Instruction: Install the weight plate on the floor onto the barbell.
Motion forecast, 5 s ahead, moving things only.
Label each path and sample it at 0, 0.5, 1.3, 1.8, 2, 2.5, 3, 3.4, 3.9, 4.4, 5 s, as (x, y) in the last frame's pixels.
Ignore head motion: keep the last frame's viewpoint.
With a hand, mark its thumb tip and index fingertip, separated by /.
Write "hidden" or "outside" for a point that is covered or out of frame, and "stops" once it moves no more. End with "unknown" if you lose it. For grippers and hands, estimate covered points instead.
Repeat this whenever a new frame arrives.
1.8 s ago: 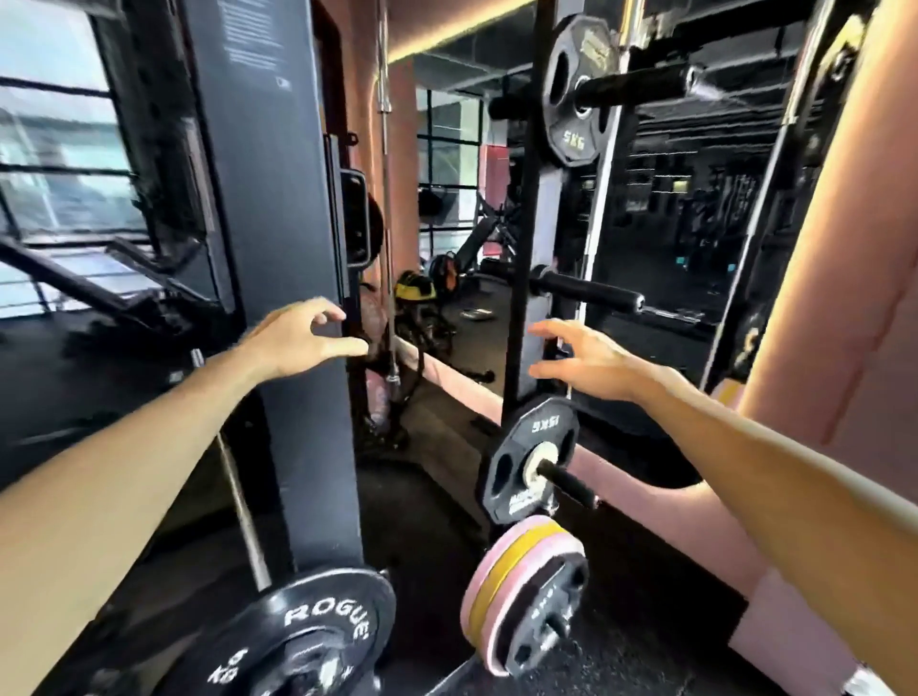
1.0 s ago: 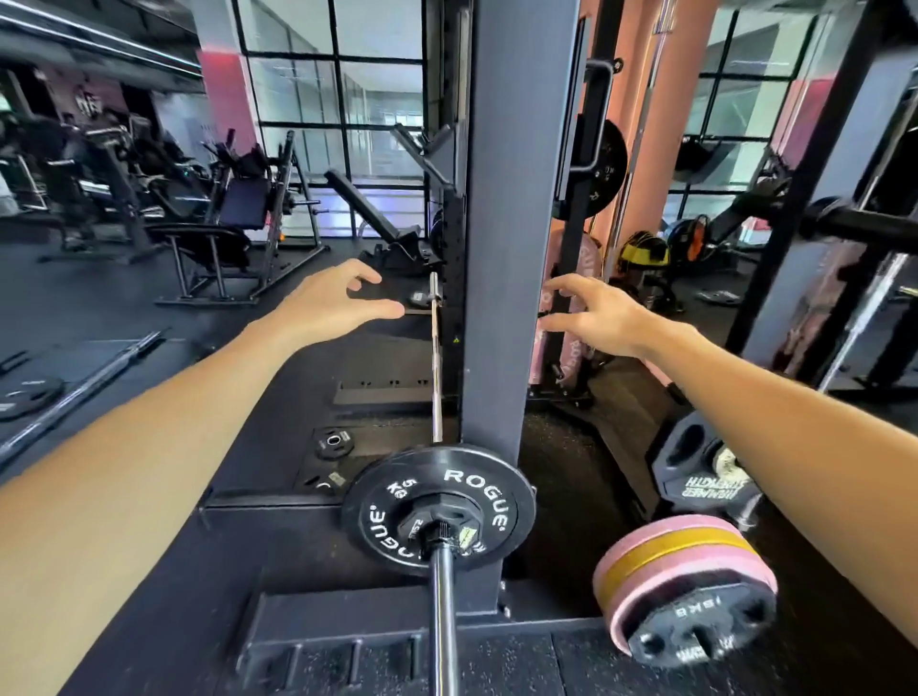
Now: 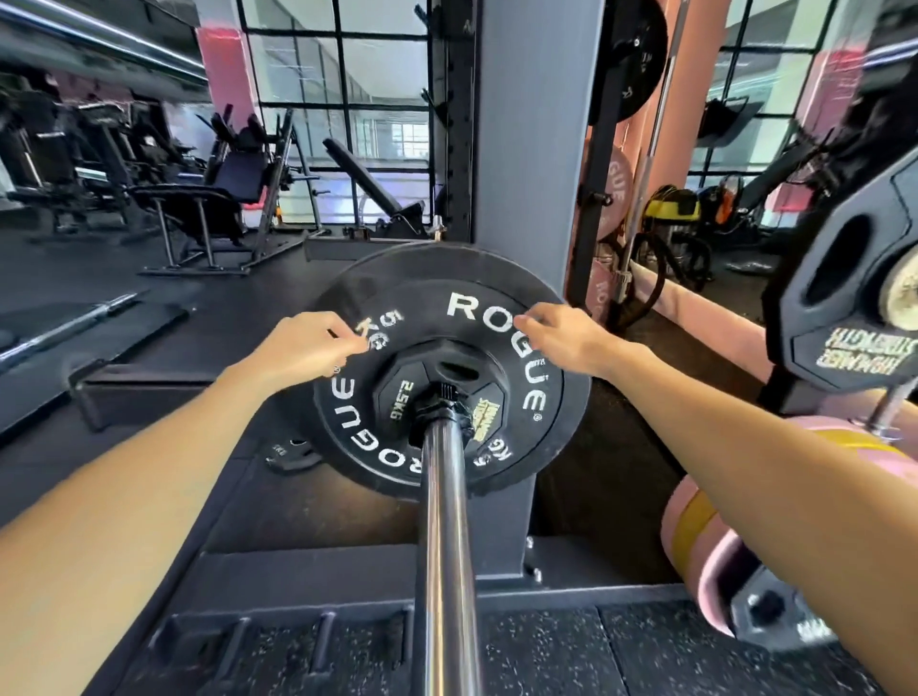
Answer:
black barbell collar clamp: (442, 415) (442, 415) (438, 417) (440, 417) (438, 415) (441, 416) (444, 416) (446, 420) (448, 489) (457, 564) outside
left hand: (368, 346)/(356, 359) (379, 401)/(381, 422) (429, 398)/(427, 433) (422, 397)/(447, 437) (428, 402)/(448, 427) (427, 408)/(448, 426) (425, 412)/(450, 444) (429, 401)/(431, 444) (444, 469)/(433, 498) (452, 536)/(433, 538) outside
right hand: (517, 321)/(524, 341) (494, 381)/(506, 406) (420, 386)/(459, 419) (444, 380)/(464, 413) (444, 378)/(466, 425) (460, 381)/(472, 422) (488, 407)/(480, 433) (480, 421)/(481, 423) (491, 496)/(496, 485) (499, 579)/(497, 589) outside

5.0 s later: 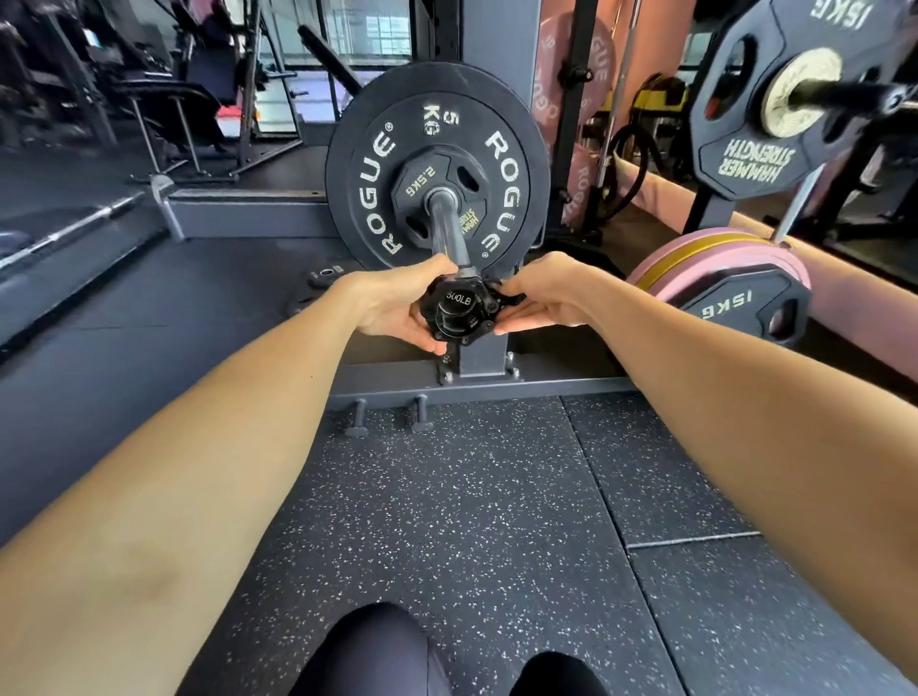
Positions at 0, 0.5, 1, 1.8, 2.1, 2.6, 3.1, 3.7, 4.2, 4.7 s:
black barbell collar clamp: (460, 307) (413, 278) (315, 184) (273, 157) (279, 184) stops
left hand: (458, 270)/(459, 318) (414, 236)/(414, 280) (294, 180)/(289, 182) (263, 161)/(257, 142) (271, 190)/(268, 174) (274, 191)/(266, 168) (270, 173)/(251, 133) (369, 153)/(355, 135) (414, 183)/(394, 178) (418, 208)/(405, 206)
right hand: (502, 292)/(499, 302) (462, 260)/(462, 273) (336, 166)/(343, 167) (307, 147)/(308, 143) (312, 166)/(306, 164) (311, 178)/(305, 166) (287, 148)/(298, 143) (442, 112)/(458, 111) (471, 177)/(481, 189) (457, 183)/(478, 180)

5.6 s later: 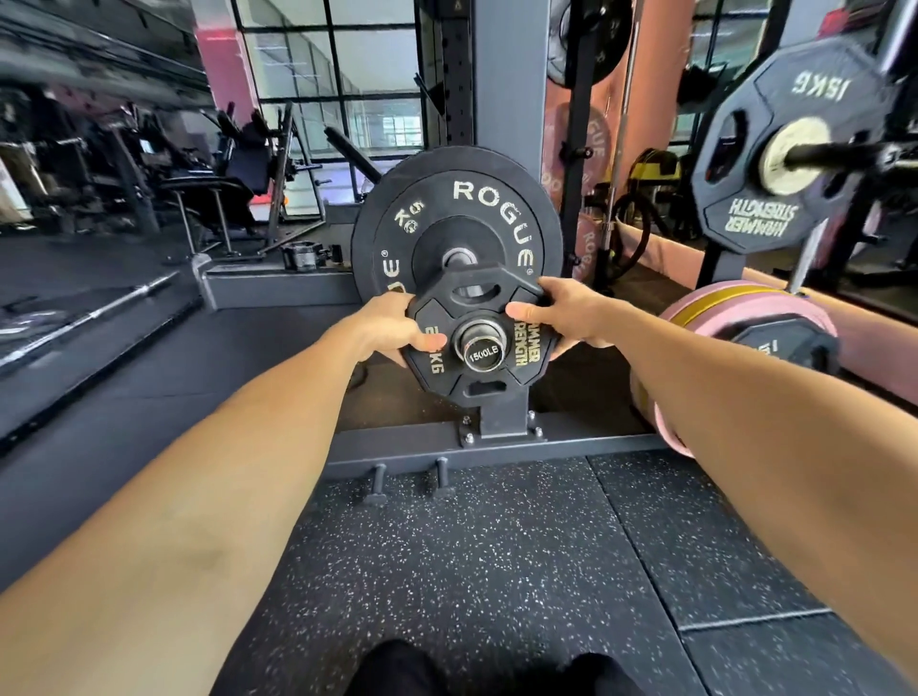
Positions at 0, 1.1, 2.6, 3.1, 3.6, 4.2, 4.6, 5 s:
small black 2.5 kg Hammer Strength plate: (480, 339) (480, 204) outside outside outside outside outside outside
left hand: (445, 345)/(437, 321) (432, 176)/(430, 164) outside outside outside outside outside outside
right hand: (504, 309)/(512, 304) (513, 135)/(519, 153) unknown

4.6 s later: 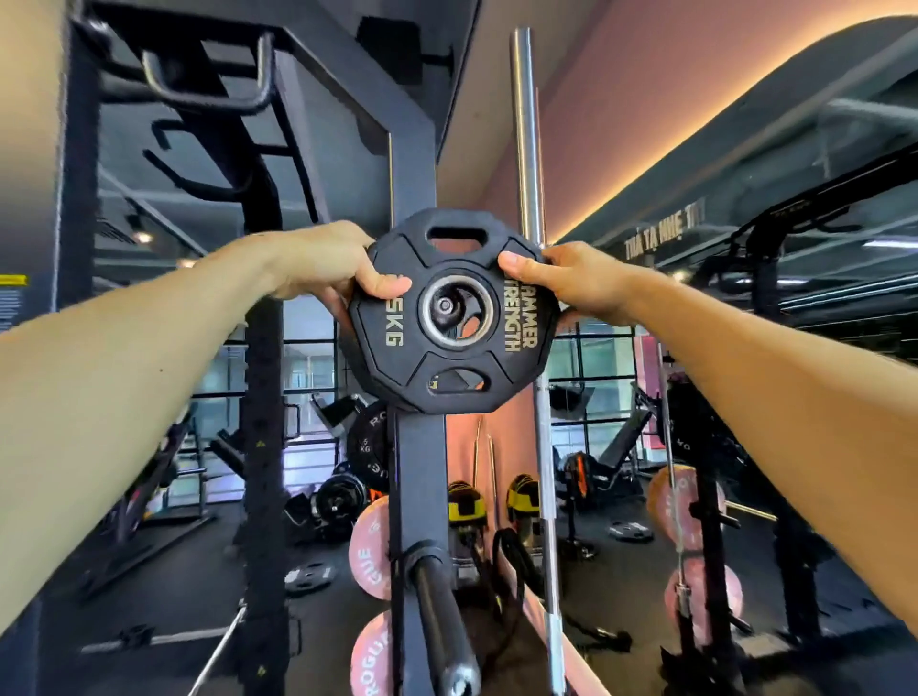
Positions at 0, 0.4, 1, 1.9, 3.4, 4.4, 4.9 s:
small black 2.5 kg Hammer Strength plate: (456, 311) (428, 316) (418, 331) (419, 330) (419, 330) hidden hidden
left hand: (417, 296)/(401, 294) (396, 297)/(397, 291) (395, 310)/(372, 273) (373, 383)/(344, 354) outside outside outside
right hand: (497, 252)/(506, 284) (476, 265)/(482, 289) (458, 292)/(488, 274) (461, 391)/(487, 368) outside outside outside

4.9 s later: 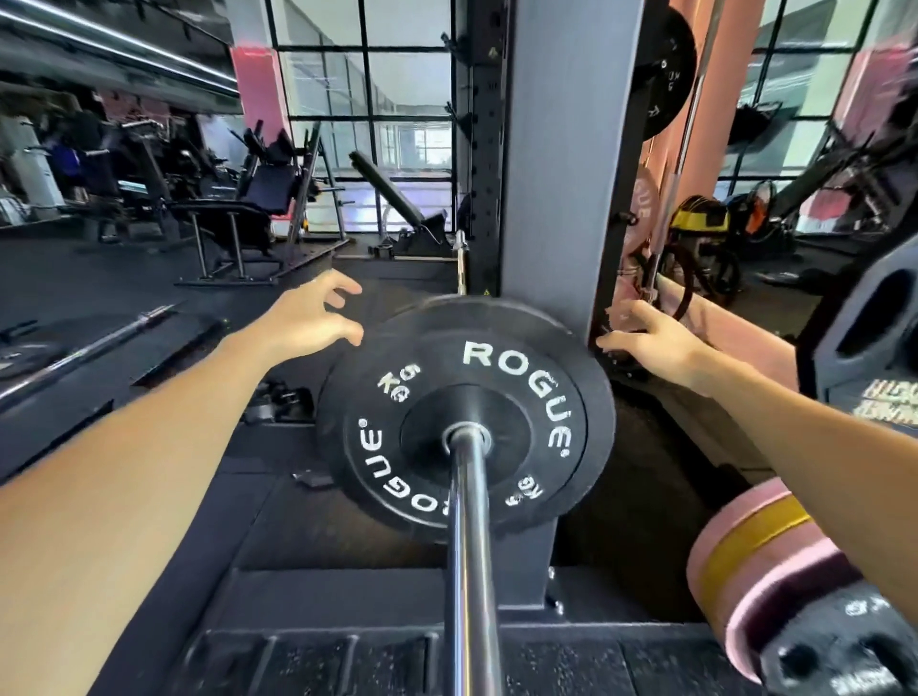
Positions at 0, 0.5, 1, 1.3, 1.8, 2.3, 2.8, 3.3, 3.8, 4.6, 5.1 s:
large black Rogue 5 kg bumper plate: (466, 428) (465, 422) (467, 419) (468, 424) (469, 474) (476, 613) outside outside (430, 664) hidden hidden
left hand: (360, 336)/(362, 292) (369, 414)/(338, 366) (378, 406)/(350, 383) (376, 408)/(346, 387) (357, 456)/(330, 429) (301, 605)/(279, 548) outside outside outside unknown
right hand: (596, 344)/(602, 318) (547, 422)/(601, 371) (543, 413)/(593, 378) (546, 425)/(600, 385) (568, 477)/(630, 434) (630, 657)/(705, 558) outside outside outside unknown

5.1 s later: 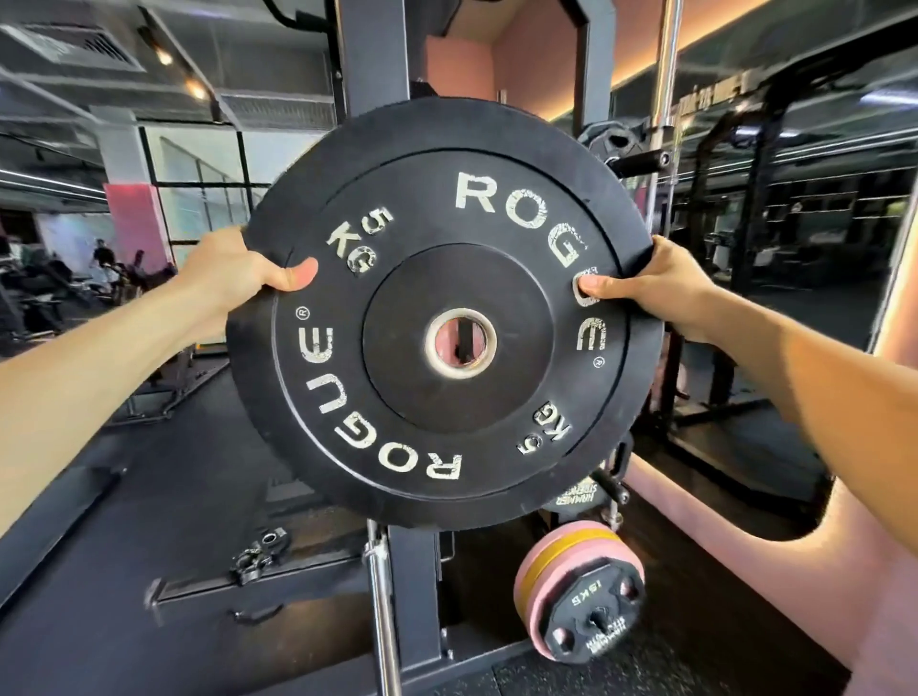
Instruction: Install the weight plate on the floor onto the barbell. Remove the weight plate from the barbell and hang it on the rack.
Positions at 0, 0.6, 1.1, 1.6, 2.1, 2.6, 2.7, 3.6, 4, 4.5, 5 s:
large black Rogue 5 kg bumper plate: (453, 327) (705, 322) (707, 299) (685, 295) (667, 311) (647, 304) (642, 301) (609, 294) (611, 294) (635, 291) (635, 291)
left hand: (328, 269)/(312, 247) (584, 280)/(569, 263) (615, 265)/(604, 254) (608, 272)/(595, 260) (597, 299)/(591, 286) (580, 294)/(574, 279) (575, 294)/(569, 279) (547, 292)/(530, 279) (547, 294)/(525, 282) (571, 301)/(544, 292) (546, 308)/(514, 296)
right hand: (589, 288)/(605, 261) (804, 286)/(815, 261) (779, 274)/(790, 255) (736, 276)/(741, 262) (694, 300)/(691, 286) (670, 294)/(666, 282) (664, 292)/(660, 279) (632, 285)/(636, 272) (630, 284)/(641, 272) (643, 293)/(640, 288) (605, 288)/(586, 282)

